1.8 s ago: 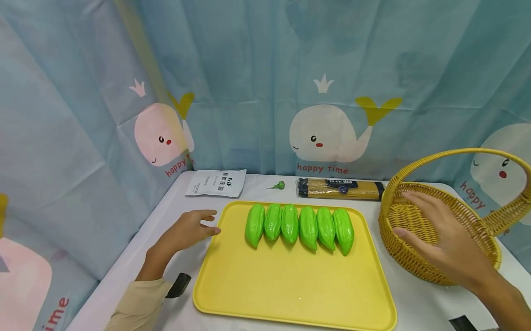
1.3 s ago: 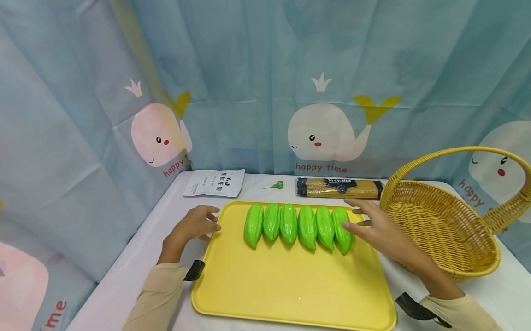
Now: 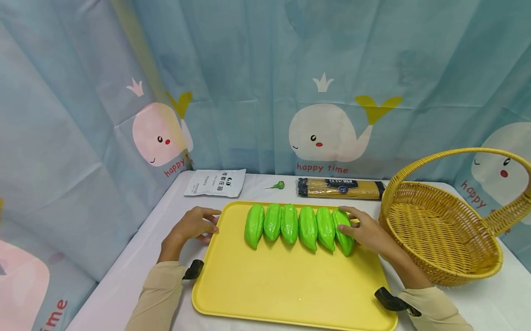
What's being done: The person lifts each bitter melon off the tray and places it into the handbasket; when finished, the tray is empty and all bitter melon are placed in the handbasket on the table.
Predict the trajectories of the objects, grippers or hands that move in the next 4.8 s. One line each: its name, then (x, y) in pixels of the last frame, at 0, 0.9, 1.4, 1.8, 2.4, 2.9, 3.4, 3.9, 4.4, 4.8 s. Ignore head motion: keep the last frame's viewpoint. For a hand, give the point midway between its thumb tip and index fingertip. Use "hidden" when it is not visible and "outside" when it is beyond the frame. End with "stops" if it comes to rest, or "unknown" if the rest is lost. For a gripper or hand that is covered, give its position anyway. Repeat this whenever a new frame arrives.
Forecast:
green bitter melon: (344, 232) (356, 229) (386, 232) (416, 228) (426, 208) (417, 200) (408, 210) (402, 216) stops
right hand: (333, 218) (348, 214) (382, 213) (413, 209) (426, 191) (415, 187) (404, 196) (399, 203) (397, 206) (406, 201)

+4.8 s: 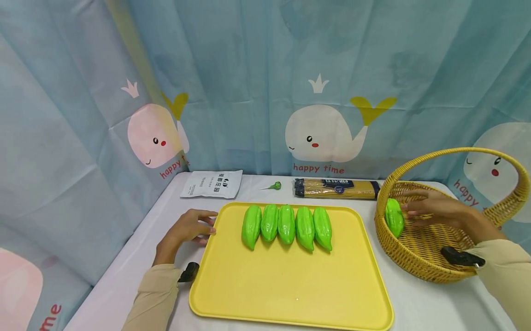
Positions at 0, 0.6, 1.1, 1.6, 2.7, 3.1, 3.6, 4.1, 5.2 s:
green bitter melon: (323, 228) (323, 228) (323, 228) (323, 228) (323, 228) (323, 228) (323, 229) (325, 232) (357, 234)
right hand: (401, 200) (413, 194) (414, 200) (368, 214) (322, 218) (319, 216) (318, 216) (319, 218) (352, 215)

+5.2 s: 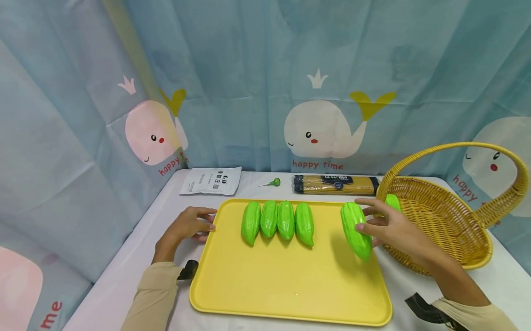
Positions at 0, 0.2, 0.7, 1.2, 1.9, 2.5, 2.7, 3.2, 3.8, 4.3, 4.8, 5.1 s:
green bitter melon: (356, 230) (372, 231) (414, 220) (424, 204) (417, 200) (412, 209) stops
right hand: (351, 211) (369, 211) (414, 201) (426, 185) (418, 186) (413, 194) (414, 196) (414, 198) (425, 192) (417, 197) (382, 207) (356, 209)

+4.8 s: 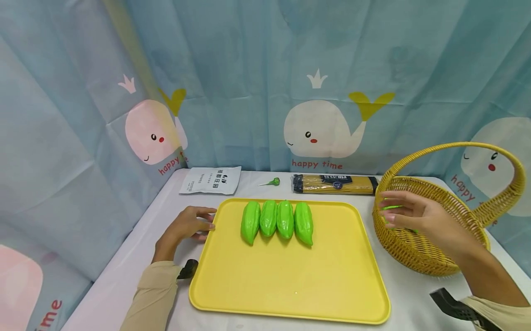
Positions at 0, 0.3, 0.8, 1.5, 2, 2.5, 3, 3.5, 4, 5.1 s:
green bitter melon: (304, 223) (304, 223) (304, 223) (304, 223) (303, 224) (304, 224) (311, 227) (330, 226) (362, 224) (437, 201)
right hand: (381, 206) (355, 208) (323, 212) (304, 212) (298, 212) (299, 209) (307, 212) (325, 210) (361, 206) (443, 184)

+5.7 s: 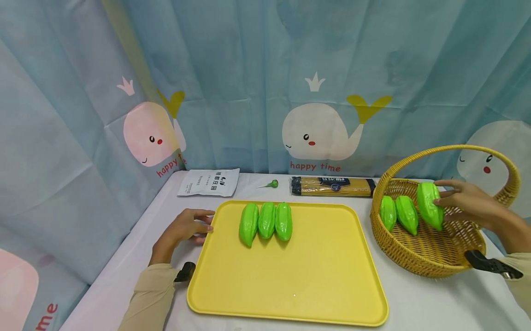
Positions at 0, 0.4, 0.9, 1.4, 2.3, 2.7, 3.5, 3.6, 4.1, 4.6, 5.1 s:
green bitter melon: (430, 205) (427, 209) (428, 212) (429, 217) stops
right hand: (434, 191) (432, 196) (431, 199) (436, 196) (396, 204) (354, 210) (303, 216) (300, 217) (286, 215) (280, 214) (279, 210)

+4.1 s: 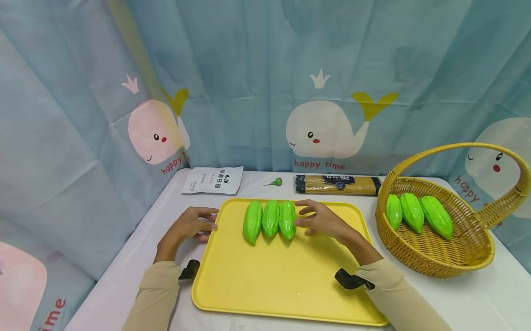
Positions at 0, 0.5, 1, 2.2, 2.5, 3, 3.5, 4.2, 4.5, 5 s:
green bitter melon: (287, 220) (288, 221) (287, 221) (322, 223) (340, 225) (377, 216) (410, 212) (419, 221) (416, 229) (412, 233)
right hand: (290, 213) (284, 212) (283, 208) (316, 208) (334, 208) (373, 198) (408, 192) (417, 204) (413, 214) (412, 220)

